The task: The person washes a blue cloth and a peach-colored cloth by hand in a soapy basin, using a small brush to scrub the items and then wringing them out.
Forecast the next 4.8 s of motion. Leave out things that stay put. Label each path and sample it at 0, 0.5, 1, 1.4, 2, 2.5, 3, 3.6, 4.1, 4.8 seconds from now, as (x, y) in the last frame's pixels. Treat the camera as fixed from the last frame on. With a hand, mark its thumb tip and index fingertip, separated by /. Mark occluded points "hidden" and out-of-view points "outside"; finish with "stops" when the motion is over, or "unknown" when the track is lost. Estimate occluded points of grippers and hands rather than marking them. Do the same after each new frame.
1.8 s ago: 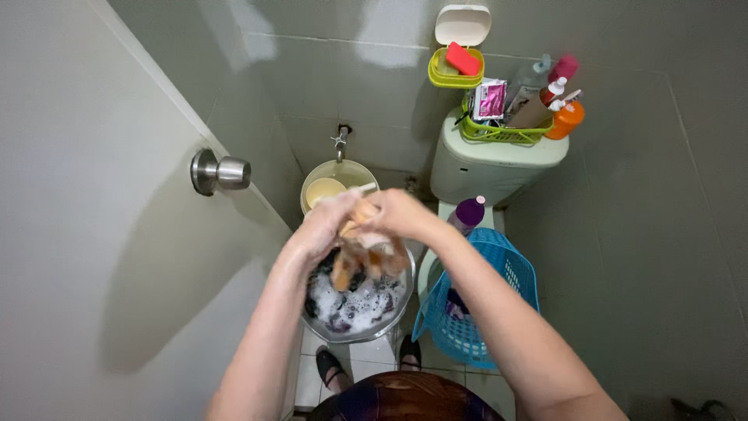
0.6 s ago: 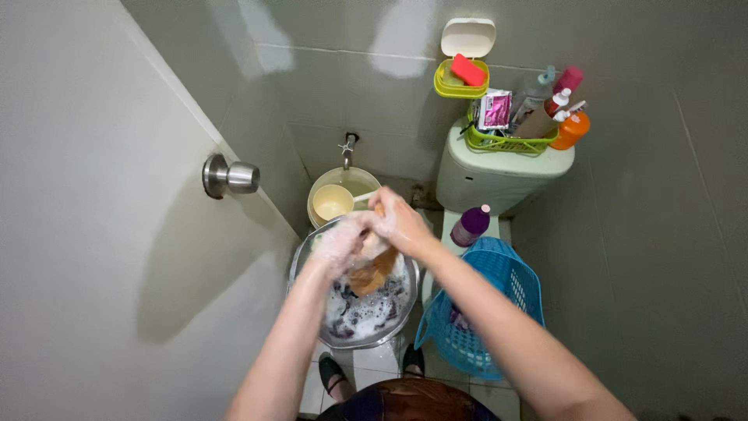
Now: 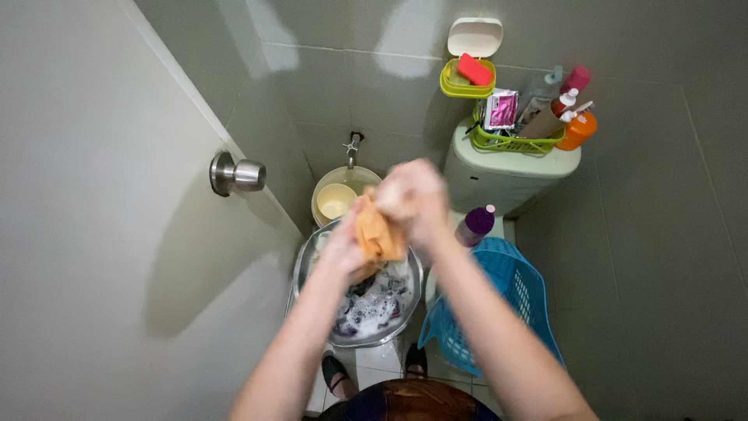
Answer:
peach-colored cloth: (378, 232) (371, 275) (371, 252) (376, 241) (379, 250) (377, 244) (374, 219) (375, 244) (359, 236) (383, 236)
left hand: (360, 203)/(377, 201) (362, 211)/(375, 213) (361, 203)/(381, 207) (338, 226)/(350, 226) (361, 214)/(385, 209) (357, 208)/(384, 211) (306, 214)/(333, 201) (360, 215)/(384, 205) (346, 202)/(365, 211) (330, 213)/(326, 208)
right hand: (394, 192)/(394, 184) (355, 218)/(351, 212) (384, 203)/(379, 183) (425, 201)/(423, 203) (369, 184)/(367, 186) (387, 182)/(385, 173) (424, 195)/(423, 193) (362, 196)/(363, 192) (366, 223)/(379, 211) (336, 222)/(333, 215)

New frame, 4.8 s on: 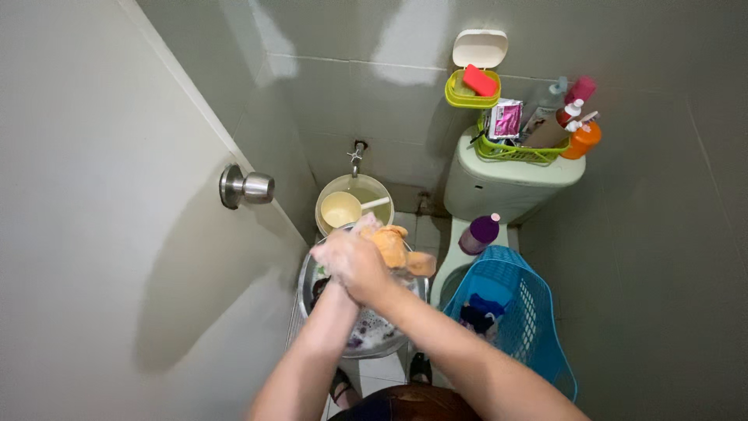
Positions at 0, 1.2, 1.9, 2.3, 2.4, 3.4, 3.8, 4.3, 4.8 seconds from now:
peach-colored cloth: (392, 249) (392, 285) (395, 254) (390, 254) (380, 257) (363, 228) (360, 265) (350, 260) (384, 253)
left hand: (338, 226)/(334, 221) (369, 229)/(385, 220) (394, 230)/(410, 230) (365, 238)/(372, 241) (366, 222)/(384, 225) (256, 202)/(313, 196) (366, 239)/(401, 232) (356, 249)/(382, 243) (332, 255)/(341, 269)
right hand: (346, 236)/(342, 228) (365, 223)/(359, 215) (411, 219)/(394, 213) (424, 218)/(421, 221) (395, 212)/(385, 216) (427, 258)/(422, 250) (374, 250)/(366, 236) (352, 261)/(347, 259) (412, 225)/(415, 226)

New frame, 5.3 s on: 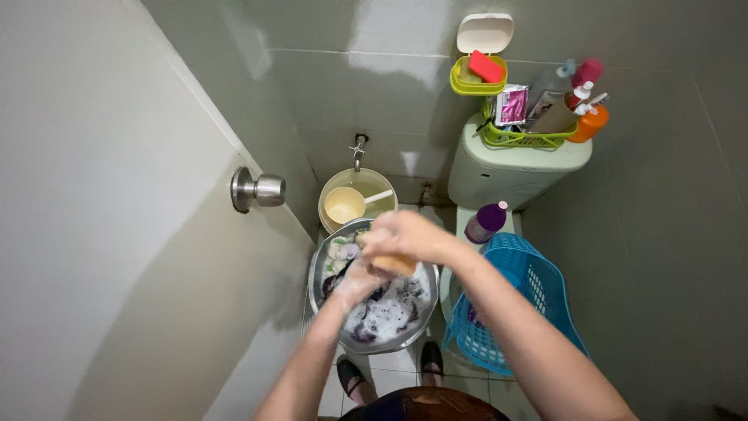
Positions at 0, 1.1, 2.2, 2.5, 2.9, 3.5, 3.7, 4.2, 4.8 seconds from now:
peach-colored cloth: (389, 260) (378, 246) (378, 250) (406, 271) (503, 304) (488, 281) stops
dark navy cloth: (381, 279) (381, 279) (381, 279) (381, 279) (381, 279) (381, 279) (381, 279) (362, 235) (360, 219)
left hand: (371, 256)/(390, 248) (392, 230)/(407, 224) (382, 241)/(394, 245) (401, 242)/(416, 252) (389, 268)/(395, 270) (353, 285)/(356, 283) (338, 287)/(338, 282) (360, 279)/(354, 275) (353, 266)/(357, 265)
right hand: (372, 253)/(374, 240) (372, 251)/(381, 235) (381, 253)/(374, 248) (437, 259)/(429, 255) (526, 292)/(515, 294) (489, 288)/(480, 287) (446, 274)/(439, 275) (403, 284)/(398, 288) (381, 284)/(378, 266)

